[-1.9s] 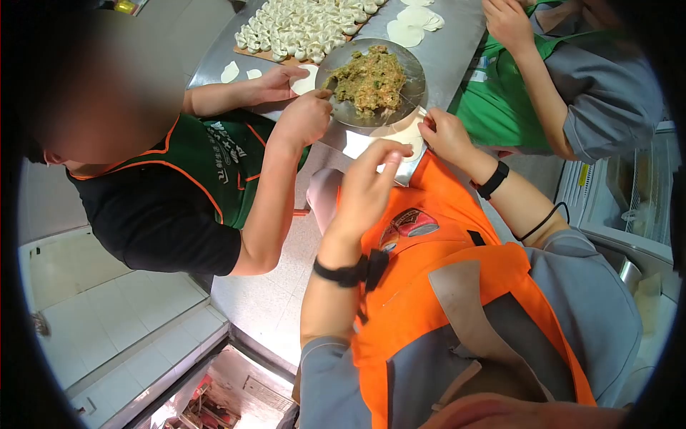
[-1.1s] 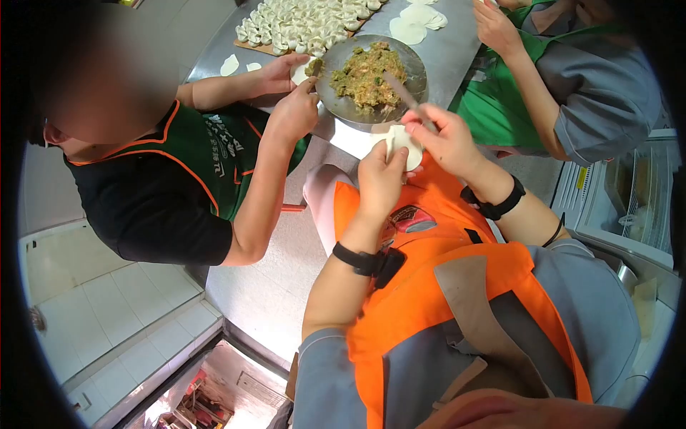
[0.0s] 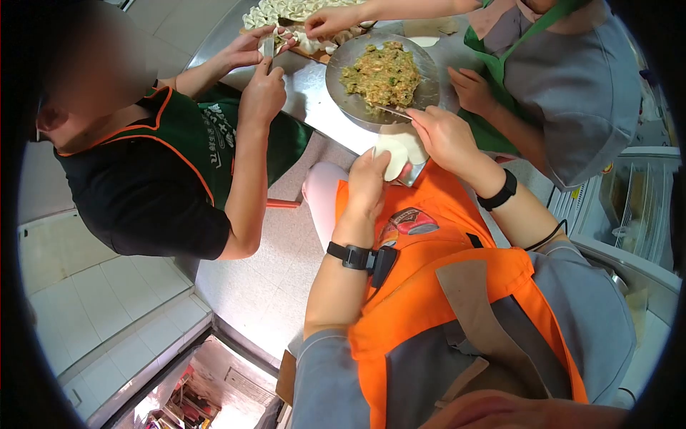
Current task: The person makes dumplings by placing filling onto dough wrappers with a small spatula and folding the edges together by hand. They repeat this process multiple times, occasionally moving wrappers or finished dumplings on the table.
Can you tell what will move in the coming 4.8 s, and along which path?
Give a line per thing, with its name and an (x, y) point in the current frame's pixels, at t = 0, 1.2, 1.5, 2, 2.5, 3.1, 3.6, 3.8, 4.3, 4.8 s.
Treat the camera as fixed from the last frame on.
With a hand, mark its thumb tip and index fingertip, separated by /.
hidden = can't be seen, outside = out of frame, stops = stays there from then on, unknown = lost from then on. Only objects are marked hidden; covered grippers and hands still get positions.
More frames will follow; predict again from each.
small flat metal spatula: (398, 113) (380, 135) (382, 149) (387, 138) (408, 117) (445, 136) (426, 182) (433, 193) (462, 112) (397, 89)
round white dumpling wrapper: (393, 157) (372, 140) (366, 133) (366, 144) (397, 157) (411, 182) (440, 229) (440, 236) (427, 167) (393, 143)
left hand: (386, 149)/(398, 145) (347, 121)/(368, 123) (340, 125)/(371, 116) (342, 132)/(372, 123) (394, 150)/(410, 143) (411, 171)/(413, 153) (425, 197)/(453, 211) (422, 200)/(444, 205) (428, 177)/(416, 146) (381, 147)/(381, 140)
right hand: (416, 125)/(411, 118) (408, 148)/(397, 137) (411, 158)/(398, 154) (416, 152)/(408, 141) (415, 145)/(414, 138) (424, 168)/(431, 161) (434, 209)/(433, 193) (431, 210)/(428, 192) (438, 152)/(432, 149) (395, 127)/(400, 129)

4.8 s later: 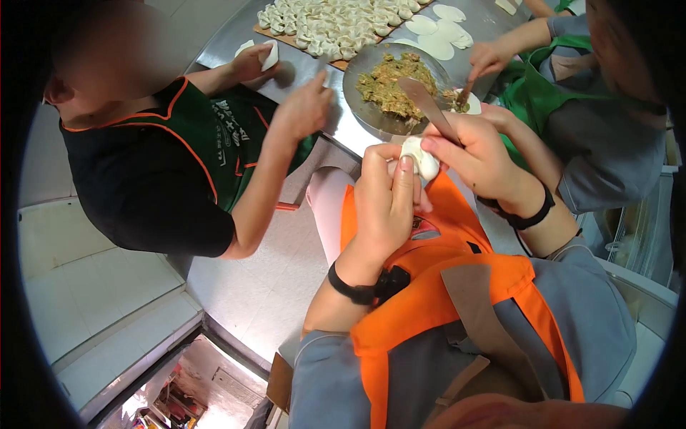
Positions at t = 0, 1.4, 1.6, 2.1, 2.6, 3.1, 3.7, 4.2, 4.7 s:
small flat metal spatula: (429, 107) (371, 127) (379, 127) (407, 116) (437, 121) (451, 120) (423, 130) (429, 148) (418, 126)
round white dumpling wrapper: (420, 159) (283, 30) (286, 29) hidden hidden hidden hidden hidden hidden
round white dumpling wrapper: hidden (402, 144) (402, 144) (381, 149) (406, 157) (442, 157) (382, 163) (417, 172) (408, 174)
left hand: (408, 161)/(407, 154) (388, 141)/(383, 139) (385, 143)/(381, 141) (371, 150)/(374, 147) (389, 156)/(395, 150) (443, 162)/(432, 153) (356, 160)/(364, 160) (413, 173)/(414, 170) (408, 170)/(412, 162)
right hand: (425, 144)/(427, 145) (287, 28)/(287, 27) (283, 26)/(292, 18) (415, 117)/(415, 119) (433, 142)/(436, 150) (444, 142)/(438, 149) (426, 158)/(426, 157) (429, 158)/(427, 152) (436, 134)/(427, 128)

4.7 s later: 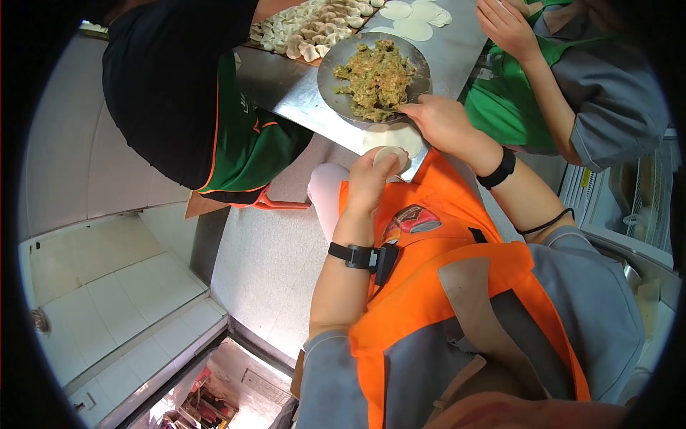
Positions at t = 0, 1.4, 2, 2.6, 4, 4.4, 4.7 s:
small flat metal spatula: (396, 110) (385, 148) (396, 122) (402, 115) (408, 145) (448, 119) (427, 167)
round white dumpling wrapper: (390, 160) (365, 133) (368, 134) (397, 145) (427, 203) (412, 191) (418, 207)
left hand: (392, 156)/(396, 147) (344, 132)/(366, 118) (344, 128)/(365, 116) (399, 144)/(404, 131) (406, 171)/(435, 161) (434, 181)/(425, 158) (400, 174)/(415, 155)
right hand: (415, 116)/(406, 111) (413, 152)/(402, 153) (425, 137)/(418, 126) (415, 136)/(412, 131) (431, 170)/(420, 171) (441, 158)/(434, 158) (427, 186)/(423, 184)

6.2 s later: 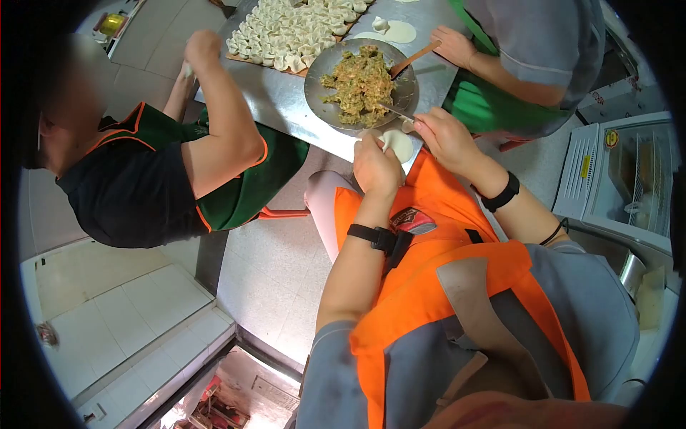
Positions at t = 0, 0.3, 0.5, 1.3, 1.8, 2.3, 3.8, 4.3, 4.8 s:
small flat metal spatula: (399, 114) (387, 110) (385, 118) (388, 110) (363, 130) (379, 159) (453, 173) hidden hidden
round white dumpling wrapper: (396, 146) (393, 146) (373, 145) (370, 139) (361, 141) (356, 143) (410, 216) (438, 230) (428, 216)
left hand: (389, 149)/(379, 145) (388, 155)/(384, 149) (374, 157)/(371, 151) (349, 128)/(363, 124) (339, 133)/(354, 125) (333, 147)/(353, 129) (422, 219)/(422, 196) (430, 212)/(457, 215) (419, 203)/(437, 192)
right hand: (417, 126)/(417, 126) (412, 117)/(405, 112) (406, 117)/(400, 117) (416, 116)/(407, 110) (385, 134)/(374, 127) (407, 162)/(396, 157) (436, 208)/(436, 206) (439, 219)/(437, 202) (436, 199)/(434, 208)

